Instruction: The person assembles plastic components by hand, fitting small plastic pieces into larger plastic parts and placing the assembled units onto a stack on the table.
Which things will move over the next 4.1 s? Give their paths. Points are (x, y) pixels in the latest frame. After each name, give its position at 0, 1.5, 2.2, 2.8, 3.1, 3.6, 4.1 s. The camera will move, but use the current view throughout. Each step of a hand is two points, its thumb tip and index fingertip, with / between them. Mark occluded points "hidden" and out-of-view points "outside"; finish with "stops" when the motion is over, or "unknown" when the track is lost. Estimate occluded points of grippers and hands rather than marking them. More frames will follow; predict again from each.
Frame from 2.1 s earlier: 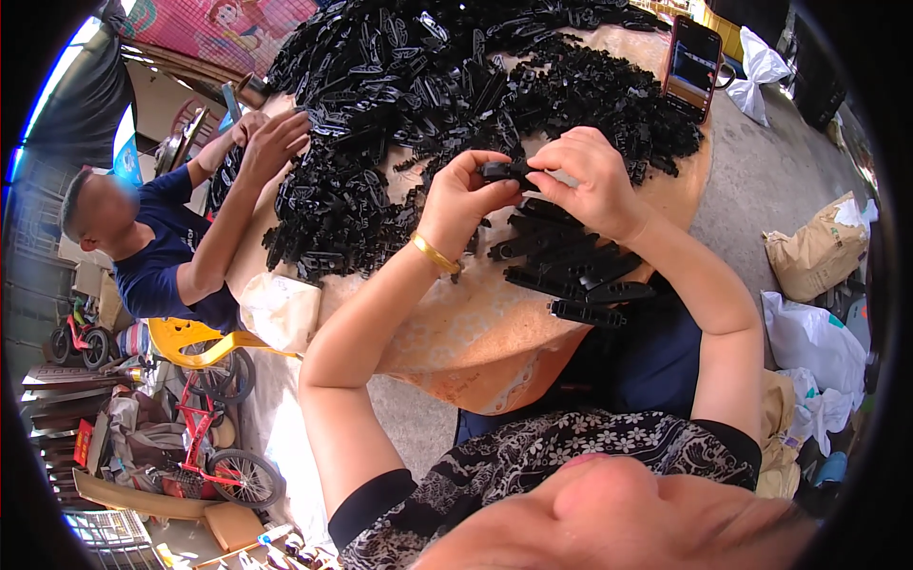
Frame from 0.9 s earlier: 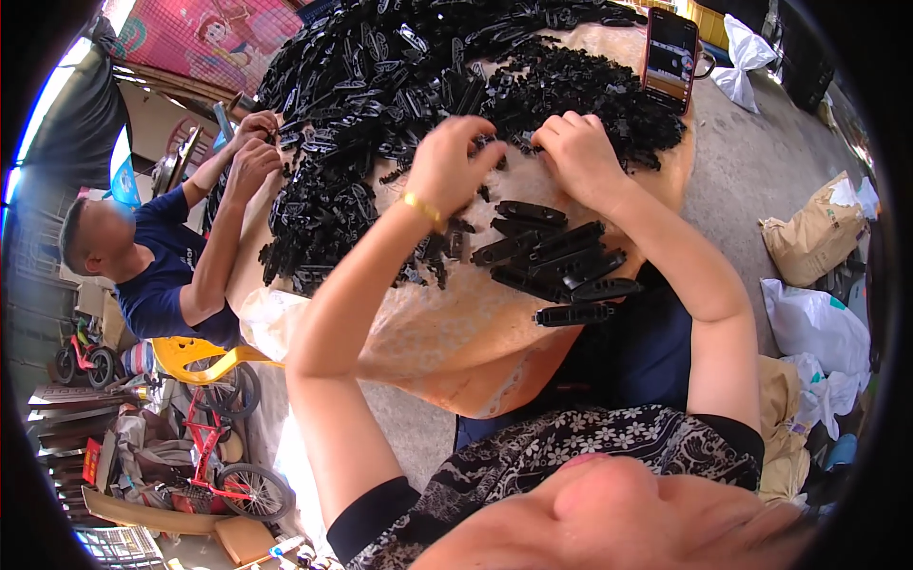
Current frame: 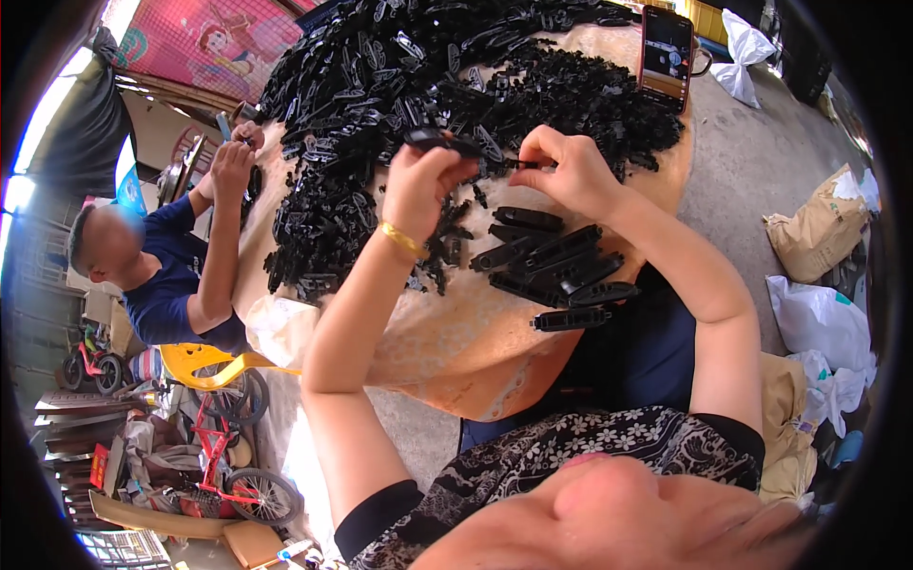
black oblong plastic shell: (442, 142) (498, 184) (528, 218) (528, 218) (528, 218) (521, 219) (528, 197)
black oblong plastic shell: hidden hidden (495, 155) (449, 152) (494, 180) (474, 159) (479, 161)
left hand: (456, 151)/(453, 136) (502, 192)/(497, 175) (490, 161)/(506, 136) (467, 158)/(457, 136) (502, 182)/(501, 166) (477, 157)/(476, 147) (483, 159)/(481, 148)
right hand: (516, 177)/(528, 159) (514, 192)/(503, 176) (533, 164)/(528, 153) (524, 165)/(518, 147) (522, 166)/(513, 161) (528, 241)/(517, 228) (550, 225)/(539, 216)

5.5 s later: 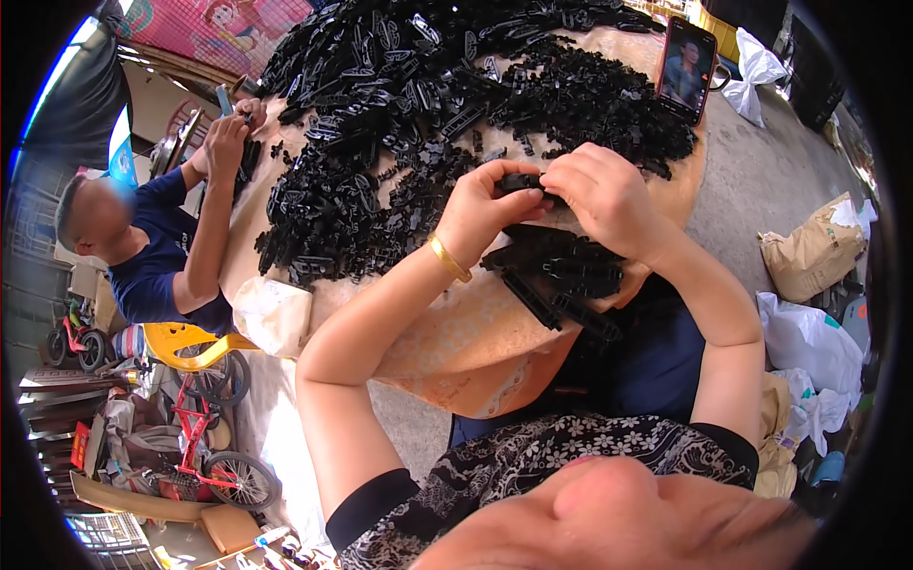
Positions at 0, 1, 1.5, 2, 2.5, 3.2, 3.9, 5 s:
black oblong plastic shell: (525, 185) (545, 223) (554, 218) (554, 218) (554, 218) (554, 218) (554, 218) hidden
black oblong plastic shell: hidden hidden (480, 123) (523, 176) (528, 175) (514, 196) (533, 191) (549, 220)
left hand: (538, 191)/(536, 172) (476, 146)/(475, 132) (476, 139)/(470, 104) (532, 191)/(529, 162) (527, 182)/(525, 161) (518, 170)/(533, 175) (537, 213)/(548, 180) (503, 107)/(496, 99)
right hand: (560, 192)/(556, 181) (560, 218)/(554, 209) (559, 167)/(558, 161) (547, 168)/(552, 154) (555, 174)/(554, 167) (560, 194)/(543, 187) (553, 186)/(538, 159) (549, 184)/(545, 175)

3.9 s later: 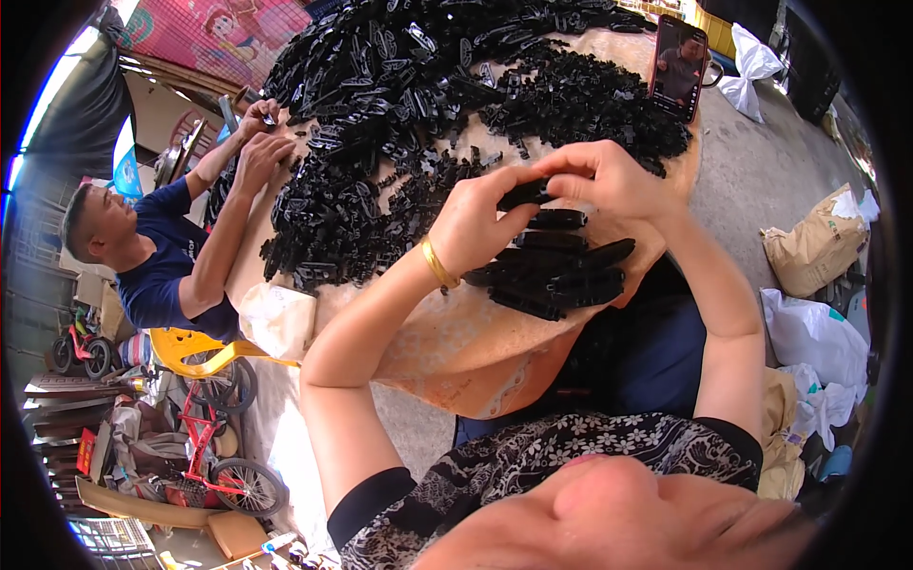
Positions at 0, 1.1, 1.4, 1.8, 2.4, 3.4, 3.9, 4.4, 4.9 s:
black oblong plastic shell: (529, 192) (546, 221) (546, 221) (546, 221) (546, 221) (546, 221) hidden hidden hidden
black oblong plastic shell: hidden hidden (496, 104) (503, 98) (528, 179) (528, 177) (557, 223) stops
left hand: (534, 215)/(543, 182) (500, 113)/(494, 104) (500, 124)/(489, 122) (502, 114)/(486, 97) (533, 195)/(526, 173) (529, 188)/(525, 165) (544, 204)/(547, 182) (460, 149)/(459, 128) (483, 152)/(475, 141)
right hand: (549, 187)/(534, 161) (547, 187)/(542, 177) (547, 187)/(536, 180) (557, 169)/(537, 155) (558, 173)/(553, 166) (539, 194)/(530, 162) (551, 168)/(537, 146) (545, 175)/(538, 163) (559, 161)/(547, 148)

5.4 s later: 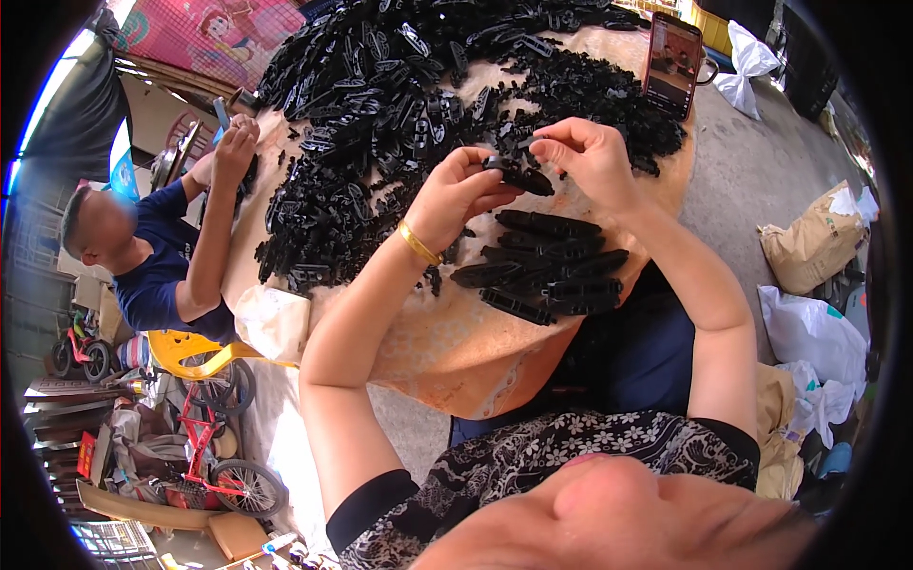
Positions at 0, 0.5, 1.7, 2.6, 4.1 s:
black oblong plastic shell: (518, 175) (525, 166) (508, 186) (530, 256) (530, 256)
black oblong plastic shell: hidden hidden hidden (423, 133) (505, 165)
left hand: (495, 168)/(496, 156) (495, 166)/(497, 149) (507, 203)/(510, 169) (425, 142)/(409, 130) (504, 163)/(514, 147)
right hand: (536, 144)/(532, 136) (538, 143)/(535, 137) (524, 193)/(513, 167) (548, 170)/(537, 154) (540, 163)/(537, 156)

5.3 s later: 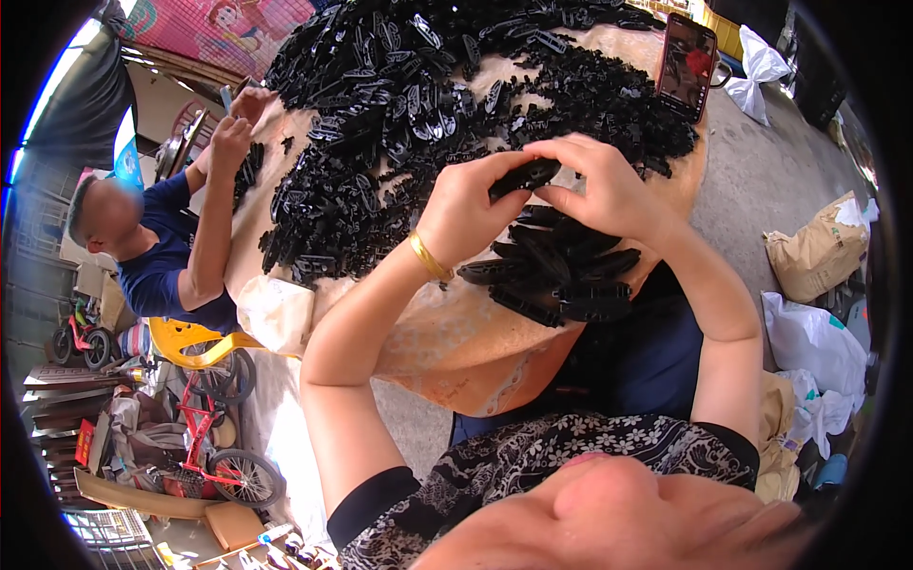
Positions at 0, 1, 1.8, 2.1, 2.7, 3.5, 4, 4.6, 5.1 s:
black oblong plastic shell: (524, 177) (558, 247) (558, 247) (558, 247) (558, 247) (558, 247) hidden hidden hidden
black oblong plastic shell: hidden hidden (484, 143) (518, 164) (496, 163) (512, 172) (545, 219) stops
black oblong plastic shell: hidden hidden hidden hidden hidden hidden hidden (421, 129) (523, 167)
left hand: (523, 196)/(529, 159) (457, 117)/(431, 112) (485, 147)/(479, 123) (511, 172)/(510, 149) (483, 142)/(499, 139) (512, 186)/(513, 158) (515, 185)/(515, 161) (431, 133)/(423, 117) (505, 174)/(515, 156)
right hand: (547, 183)/(538, 153) (525, 177)/(523, 158) (523, 172)/(504, 149) (531, 156)/(535, 145) (543, 150)/(536, 142) (531, 179)/(520, 150) (538, 153)/(537, 139) (545, 153)/(534, 141) (544, 158)/(537, 150)

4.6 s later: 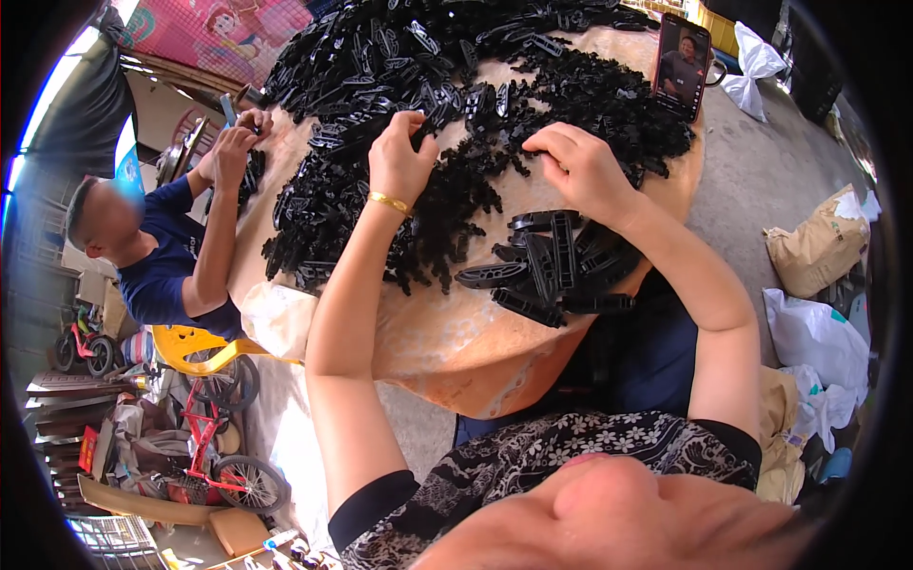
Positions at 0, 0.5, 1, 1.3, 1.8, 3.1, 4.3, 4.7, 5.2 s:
black oblong plastic shell: (422, 134) (524, 171) (516, 164) (497, 173) (505, 195) hidden hidden hidden hidden
left hand: (432, 138)/(424, 122) (506, 177)/(515, 160) (504, 161)/(510, 146) (484, 144)/(503, 134) (505, 161)/(524, 174) (428, 142)/(421, 123) (516, 168)/(516, 146) (514, 169)/(516, 148) (520, 175)/(516, 151)
right hand: (545, 156)/(534, 144) (544, 161)/(537, 154) (542, 165)/(538, 157) (541, 165)/(535, 158) (541, 184)/(525, 181) (529, 193)/(505, 181) (545, 151)/(546, 141) (543, 162)/(539, 156) (529, 181)/(521, 157)

